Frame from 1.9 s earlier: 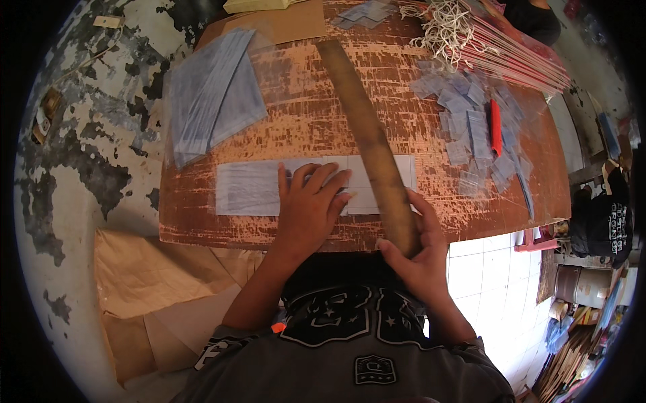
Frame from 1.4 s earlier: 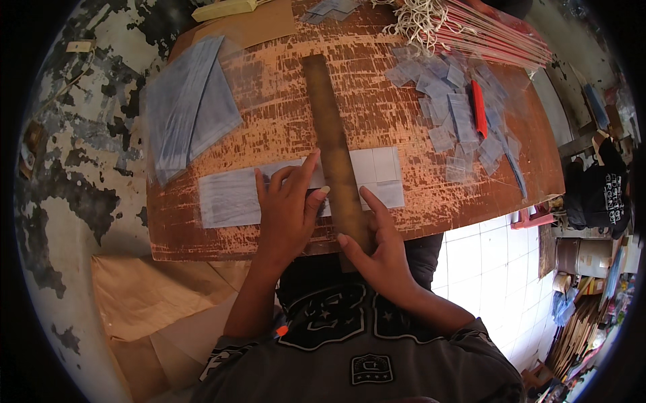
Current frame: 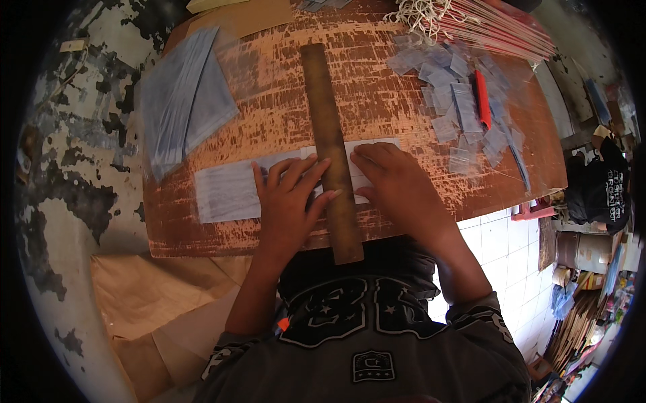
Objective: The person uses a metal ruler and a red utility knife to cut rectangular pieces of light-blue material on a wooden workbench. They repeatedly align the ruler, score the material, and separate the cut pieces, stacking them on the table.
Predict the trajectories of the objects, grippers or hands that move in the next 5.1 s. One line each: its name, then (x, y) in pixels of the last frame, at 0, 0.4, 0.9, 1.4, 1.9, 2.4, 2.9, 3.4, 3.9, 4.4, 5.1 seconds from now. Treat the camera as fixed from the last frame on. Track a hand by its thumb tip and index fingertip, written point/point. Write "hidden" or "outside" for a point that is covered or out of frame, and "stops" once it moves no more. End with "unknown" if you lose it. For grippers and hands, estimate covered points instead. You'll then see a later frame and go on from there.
long brown metal ruler: (332, 153) (332, 153) (332, 153) (327, 155) (285, 167) stops
left hand: (334, 195)/(327, 163) (333, 197)/(325, 166) (346, 274)/(336, 272) (345, 262)/(356, 259) (312, 275)/(324, 271) (304, 275)/(317, 273) (278, 280)/(271, 275) (291, 210)/(303, 166) stops

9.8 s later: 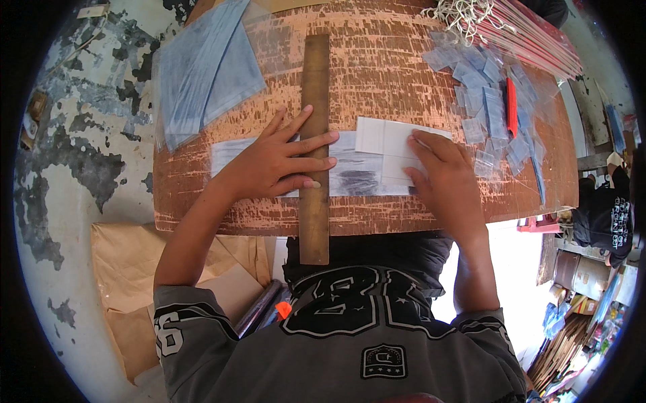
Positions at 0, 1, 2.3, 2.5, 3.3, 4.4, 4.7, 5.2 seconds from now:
white T-shaped card template: (402, 147) (421, 141) stops
red utility knife: (511, 106) (511, 106) (510, 104) (510, 104) (434, 170) (338, 199) (338, 218) (340, 246)
left hand: (311, 189)/(332, 164) (303, 195)/(325, 153) (323, 211)/(311, 148) (324, 212)/(310, 149) (323, 213)/(310, 148) (316, 210)/(318, 146) (322, 207)/(317, 146) (329, 210)/(316, 148)
right hand: (412, 170)/(415, 142) (484, 169)/(485, 159) (505, 94)/(516, 96) (503, 94)/(514, 96) (442, 138)/(416, 145) (337, 168)/(318, 181) (338, 188)/(319, 199) (341, 220)/(321, 228)

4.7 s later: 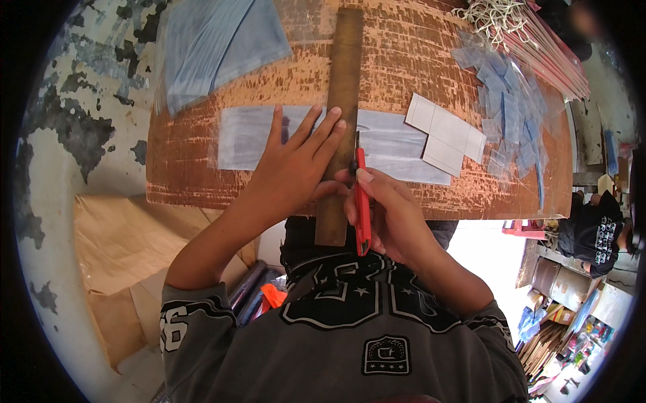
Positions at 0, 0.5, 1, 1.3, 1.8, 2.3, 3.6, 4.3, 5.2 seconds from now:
white T-shaped card template: (446, 133) (446, 133) (446, 133) (446, 133) (446, 133) (446, 133) (448, 120) (526, 120) (526, 120)
red utility knife: (362, 199) (361, 230) (361, 242) (362, 243) (365, 243) (462, 196) (488, 116) (535, 141) (535, 143)
left hand: (336, 188)/(341, 123) (343, 191)/(339, 125) (344, 190)/(339, 124) (344, 190)/(339, 124) (344, 190)/(339, 124) (340, 192)/(337, 122) (339, 135)/(323, 122) (344, 134)/(328, 123) (324, 139)/(336, 123)
right hand: (365, 168)/(338, 178) (365, 203)/(339, 209) (364, 214)/(338, 222) (365, 215)/(338, 223) (369, 216)/(341, 223) (470, 175)/(441, 163) (467, 122)/(477, 124) (526, 138)/(535, 138) (527, 141)/(537, 138)

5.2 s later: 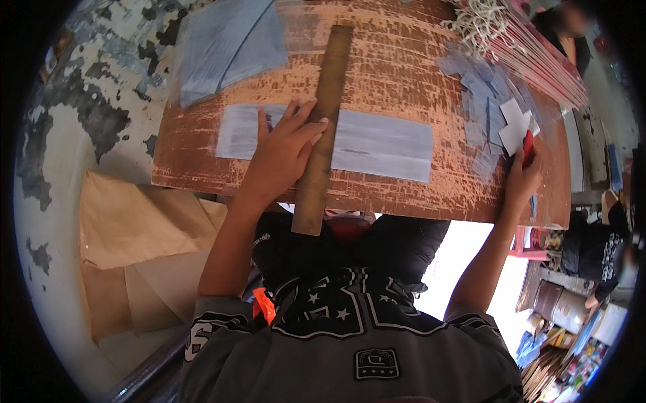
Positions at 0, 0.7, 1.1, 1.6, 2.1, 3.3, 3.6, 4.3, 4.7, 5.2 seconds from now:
right hand: (521, 149)/(531, 147) (519, 149)/(529, 146) (520, 149)/(529, 147) (520, 148)/(529, 148) (520, 151)/(530, 147) (521, 153)/(530, 150) (520, 150)/(530, 148) (519, 150)/(529, 148) (528, 154)/(534, 151) (500, 144)/(480, 134)

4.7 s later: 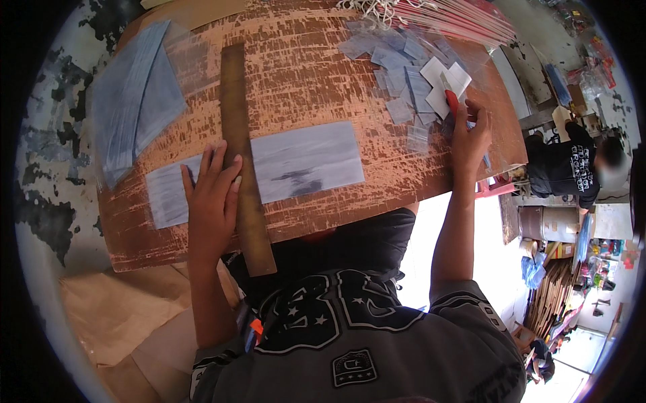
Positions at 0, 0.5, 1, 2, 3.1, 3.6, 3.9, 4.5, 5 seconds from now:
long brown metal ruler: (239, 160) (239, 160) (239, 160) (239, 160) (275, 142) (275, 145) (274, 147) (270, 151) (272, 145)
long light-blue plastic strip: (257, 170) (257, 170) (257, 170) (257, 170) (287, 147) stops
right hand: (462, 108)/(468, 103) (427, 116)/(403, 110) (408, 111)/(381, 111) (371, 126)/(361, 118) (373, 101)/(377, 80) (336, 232)/(344, 217) (321, 240)/(321, 208) (320, 243)/(313, 215) (321, 236)/(315, 209)

